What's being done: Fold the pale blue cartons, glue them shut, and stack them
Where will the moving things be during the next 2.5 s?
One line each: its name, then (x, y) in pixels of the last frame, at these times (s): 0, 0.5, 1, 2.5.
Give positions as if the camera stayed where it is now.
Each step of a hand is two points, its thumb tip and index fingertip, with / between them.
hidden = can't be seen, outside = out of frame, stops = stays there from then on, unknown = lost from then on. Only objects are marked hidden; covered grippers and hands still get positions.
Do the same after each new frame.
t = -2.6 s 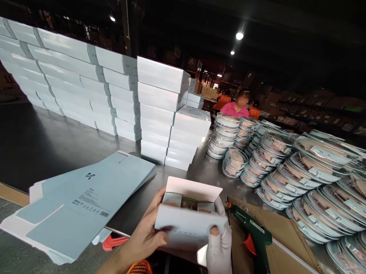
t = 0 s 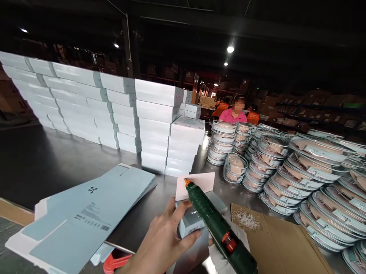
green hot glue gun: (216, 225) (254, 231) (262, 236) (262, 236)
pale blue carton: (197, 213) (193, 220) (190, 220) (216, 196)
left hand: (190, 226)/(192, 207) (181, 226)/(184, 204) (171, 235)/(183, 210) (156, 196)/(153, 180)
right hand: (214, 242)/(219, 225) (251, 245)/(243, 244) (263, 235)/(270, 242) (221, 209)/(221, 191)

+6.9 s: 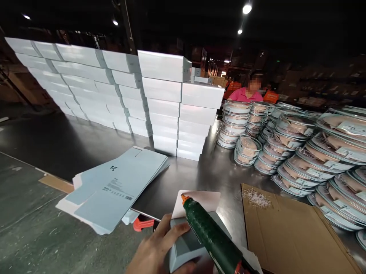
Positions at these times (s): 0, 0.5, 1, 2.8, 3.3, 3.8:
green hot glue gun: hidden (251, 248) (283, 219) stops
pale blue carton: (193, 232) (189, 238) (192, 247) hidden (203, 197) (199, 200)
clear oval beauty product pouch: (248, 146) (248, 146) (248, 146) (247, 148) (230, 162) (197, 190)
left hand: (185, 261)/(190, 226) (173, 250)/(174, 222) (170, 269)/(177, 235) unknown

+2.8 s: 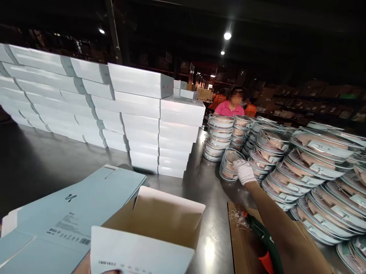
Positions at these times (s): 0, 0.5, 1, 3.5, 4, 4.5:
green hot glue gun: (263, 240) (263, 240) (263, 240) (218, 245) (264, 252) (263, 257)
pale blue carton: hidden (179, 237) (176, 236) (195, 224) (188, 232) (184, 237)
clear oval beauty product pouch: (232, 161) (214, 180) (174, 223) hidden hidden hidden

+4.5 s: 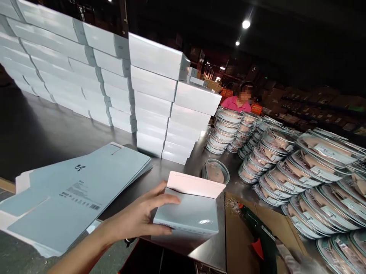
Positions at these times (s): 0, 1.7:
pale blue carton: (189, 213) (268, 71)
left hand: (169, 228)/(180, 204) (112, 167)/(109, 154)

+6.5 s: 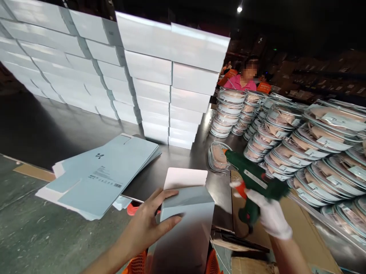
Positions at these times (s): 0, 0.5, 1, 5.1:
green hot glue gun: (254, 181) hidden hidden (265, 205)
pale blue carton: (183, 221) (188, 209) (186, 214) (194, 192)
left hand: (176, 211)/(179, 194) (184, 226)/(185, 202) (176, 222)/(178, 200) (178, 186)/(183, 181)

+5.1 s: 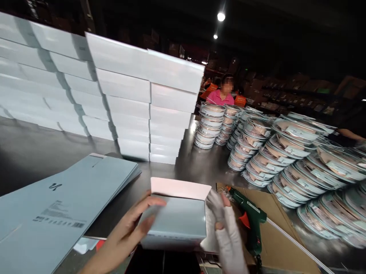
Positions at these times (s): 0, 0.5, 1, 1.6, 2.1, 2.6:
green hot glue gun: (249, 215) (249, 215) (248, 213) (259, 207) (258, 209) (257, 211)
pale blue carton: (176, 217) (171, 214) (169, 215) (183, 208) (195, 201) (188, 209)
left hand: (156, 214)/(163, 206) (162, 224)/(161, 205) (159, 227)/(160, 206) (171, 208)/(174, 190) (187, 220)/(190, 197) (175, 217)/(177, 193)
right hand: (221, 219)/(224, 195) (283, 231)/(282, 234) (245, 226)/(251, 236) (248, 217)/(237, 204) unknown

